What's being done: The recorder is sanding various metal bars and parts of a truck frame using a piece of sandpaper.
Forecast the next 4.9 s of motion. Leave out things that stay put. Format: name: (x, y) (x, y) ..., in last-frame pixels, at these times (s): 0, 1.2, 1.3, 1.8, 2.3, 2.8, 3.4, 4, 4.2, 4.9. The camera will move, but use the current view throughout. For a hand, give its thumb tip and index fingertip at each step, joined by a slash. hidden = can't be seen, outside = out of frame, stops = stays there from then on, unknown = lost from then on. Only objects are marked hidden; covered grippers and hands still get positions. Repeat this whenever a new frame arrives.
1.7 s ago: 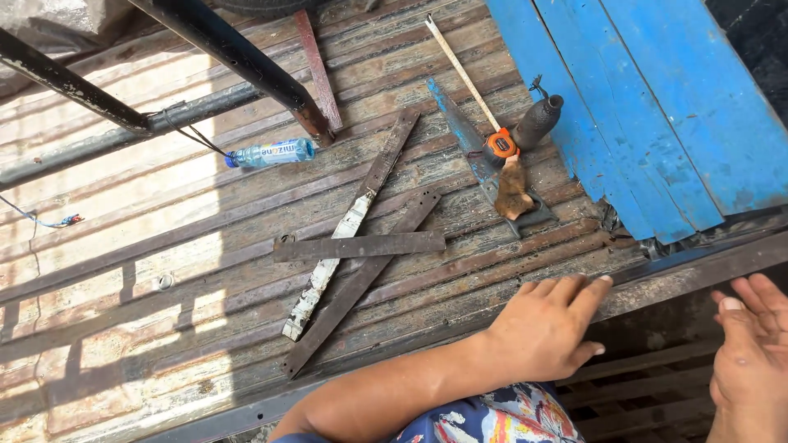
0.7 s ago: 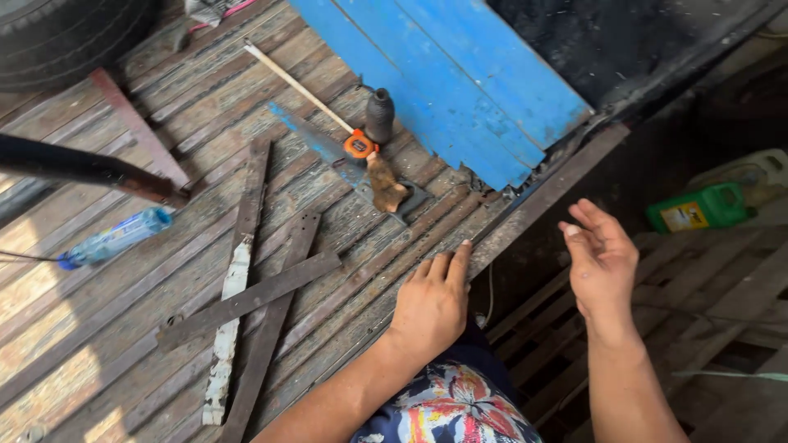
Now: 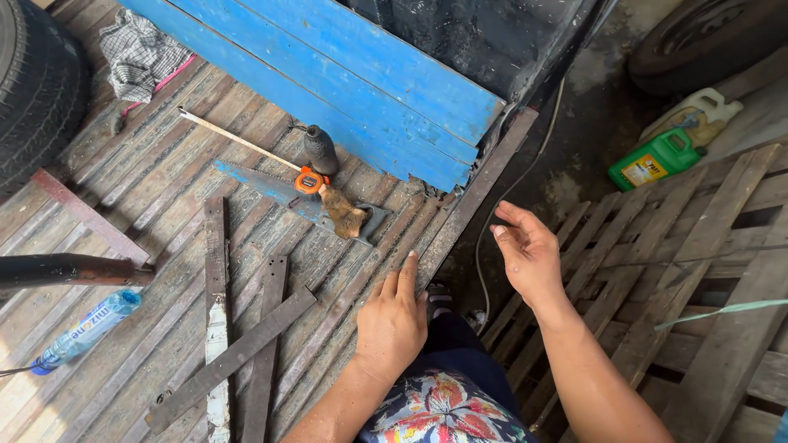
left hand: (422, 299)/(408, 253) (392, 317)/(373, 294) (389, 314)/(369, 290) (394, 315)/(374, 294) (396, 318)/(377, 296) (403, 317)/(383, 288) (396, 316)/(376, 290) (396, 320)/(376, 293) (397, 320)/(377, 292) (401, 321)/(379, 285)
right hand: (499, 228)/(501, 203) (510, 253)/(515, 233) (509, 255)/(514, 234) (508, 259)/(512, 237) (507, 259)/(511, 238) (502, 260)/(505, 239) (525, 149)/(531, 119) (533, 161)/(528, 118) (536, 161)/(534, 123) (507, 243)/(509, 220)

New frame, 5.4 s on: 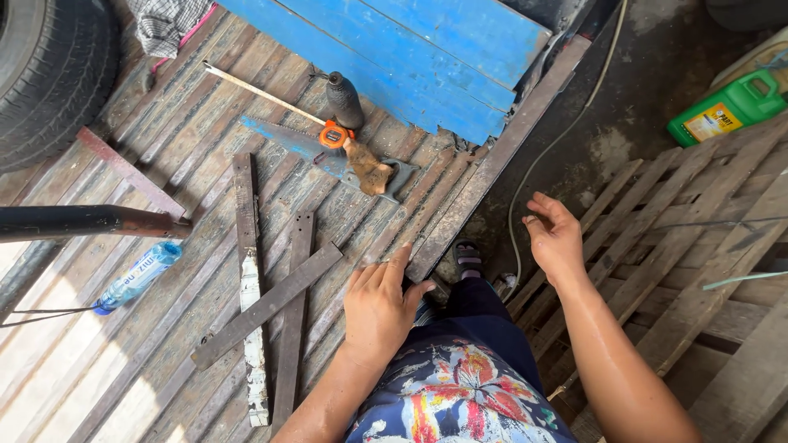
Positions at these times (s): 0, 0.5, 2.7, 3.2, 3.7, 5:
long rusty flat metal bar: (497, 159) (493, 164) hidden hidden hidden (389, 238)
left hand: (431, 287)/(405, 246) (428, 295)/(396, 244) (346, 275)/(338, 270) (343, 277)/(334, 271) (342, 291)/(332, 278) (355, 328)/(328, 319)

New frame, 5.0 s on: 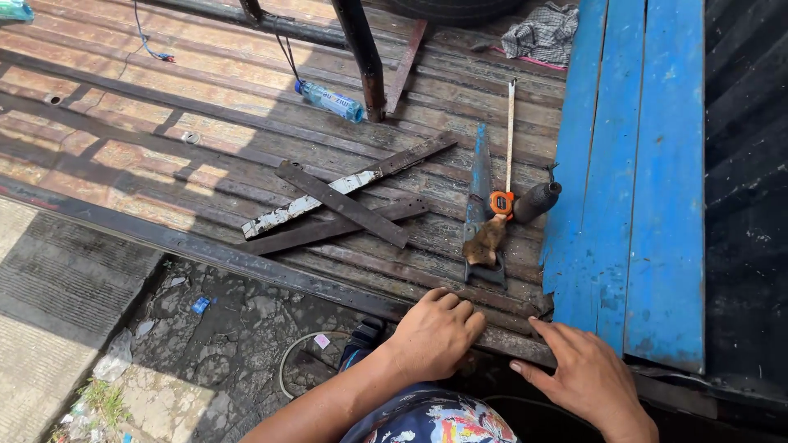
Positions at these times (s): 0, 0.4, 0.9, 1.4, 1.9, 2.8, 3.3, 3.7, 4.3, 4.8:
long rusty flat metal bar: (573, 367) (558, 362) (534, 354) (532, 353) (529, 352) (567, 366) (580, 373) (579, 373) (568, 369) (572, 367)
left hand: (471, 356)/(472, 327) (467, 362)/(473, 326) (465, 364)/(467, 327) (462, 360)/(468, 322) (467, 335)/(473, 313) (477, 356)/(498, 314) (467, 353)/(484, 301) (434, 340)/(452, 299) (430, 333)/(440, 306) (432, 330)/(436, 305)
right hand: (518, 368)/(533, 315) (516, 372)/(534, 317) (511, 370)/(531, 319) (511, 368)/(532, 317) (510, 369)/(532, 319) (534, 374)/(558, 323) outside/(758, 437) outside outside (579, 392)/(626, 374)

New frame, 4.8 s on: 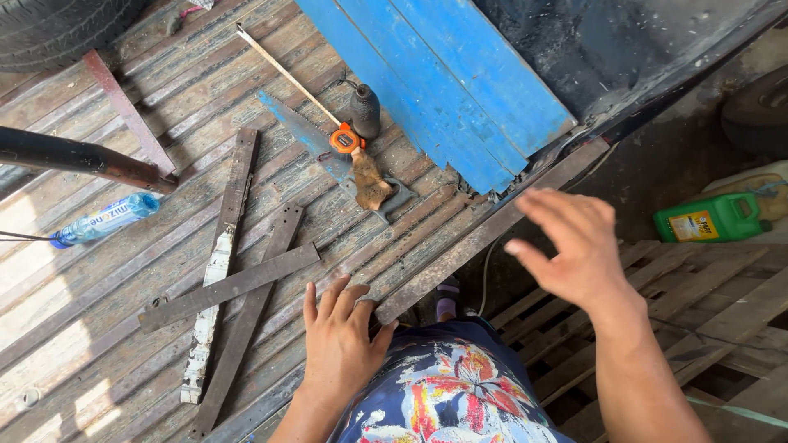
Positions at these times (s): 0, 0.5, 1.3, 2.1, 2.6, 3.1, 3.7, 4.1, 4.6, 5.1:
long rusty flat metal bar: (491, 229) (494, 228) (491, 233) (476, 248) (478, 242) stops
left hand: (390, 325)/(370, 306) (392, 326)/(373, 302) (388, 335)/(373, 310) (391, 336)/(377, 322) (399, 342)/(376, 309) (394, 333)/(377, 305) (403, 326)/(394, 297) stops
right hand: (512, 245)/(522, 202) (470, 267)/(458, 242) (471, 269)/(458, 249) (494, 268)/(475, 245) (476, 274)/(457, 253) (466, 275)/(450, 251) (463, 276)/(449, 250) (462, 278)/(450, 249) (436, 307)/(422, 291) (478, 263)/(476, 245)

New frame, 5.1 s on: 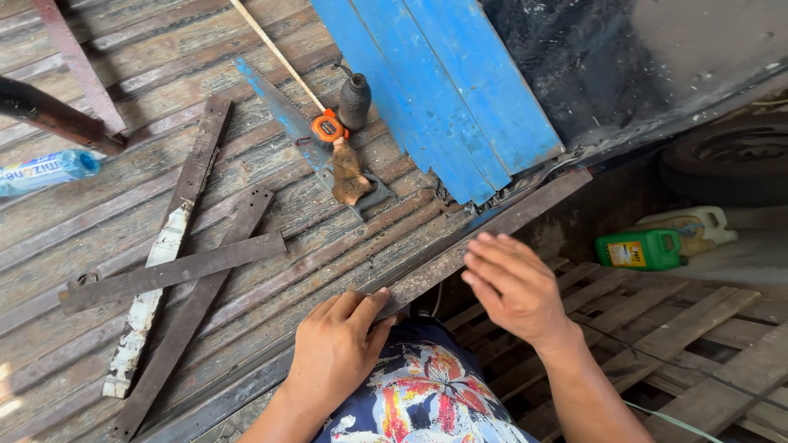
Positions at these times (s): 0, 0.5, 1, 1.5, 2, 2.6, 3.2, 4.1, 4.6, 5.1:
long rusty flat metal bar: (478, 245) (480, 241) (477, 247) (477, 245) (463, 237) (488, 234) (491, 253) (505, 249) (503, 246) (499, 261)
worn brown piece of sandpaper: (350, 175) (350, 175) (350, 175) (350, 175) (346, 178) (354, 165) (549, 224) (488, 271) (443, 268) (441, 301)
left hand: (392, 322)/(384, 294) (392, 322)/(383, 296) (390, 326)/(375, 299) (393, 326)/(378, 297) (394, 315)/(373, 286) (398, 316)/(360, 284) (398, 335)/(380, 306) (406, 329)/(382, 308) (397, 303)/(387, 300) (402, 319)/(391, 310)
right hand: (470, 271)/(472, 253) (522, 235)/(526, 210) (520, 234)/(527, 215) (445, 215)/(429, 181) (378, 205)/(350, 174) (370, 171)/(345, 146) (549, 226)/(555, 181) (503, 280)/(500, 250) (496, 255)/(492, 225) (494, 274)/(495, 255)

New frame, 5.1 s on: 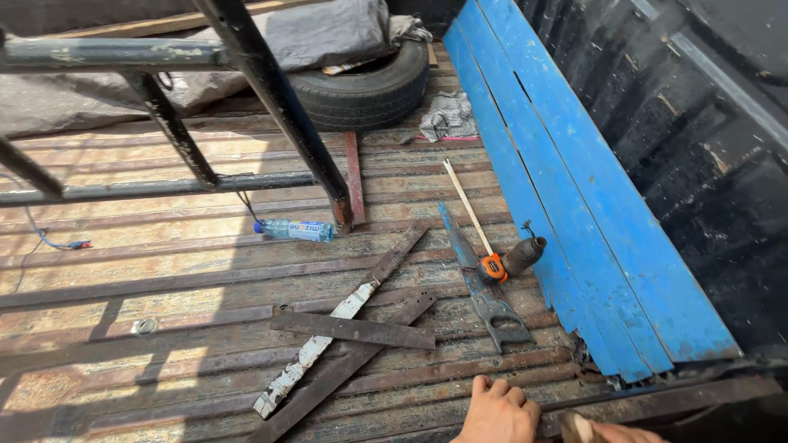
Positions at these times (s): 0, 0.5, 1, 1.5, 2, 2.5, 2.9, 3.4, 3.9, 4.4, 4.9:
long rusty flat metal bar: (653, 405) (665, 398) (667, 401) (669, 400) (658, 397) (655, 397) (666, 401) (664, 397) (666, 404) (671, 400) (673, 397)
worn brown piece of sandpaper: (579, 428) (623, 415) (691, 403) (602, 417) (576, 422) (692, 401) (696, 435) outside outside (686, 442) (596, 430)
left hand: (538, 427)/(526, 415) (549, 440)/(537, 410) (549, 438)/(538, 407) (547, 436)/(539, 406) (543, 430)/(541, 397) (542, 429)/(542, 397) (557, 421)/(554, 393) (560, 407)/(557, 395) (564, 408)/(560, 393) (566, 405)/(563, 391) (567, 402)/(565, 388)
right hand: (639, 426)/(643, 405) (640, 434)/(642, 414) (664, 421)/(660, 404) (623, 429)/(623, 415) (609, 438)/(603, 426) (664, 414)/(656, 398) outside/(685, 440) outside outside outside (581, 442)/(586, 438)

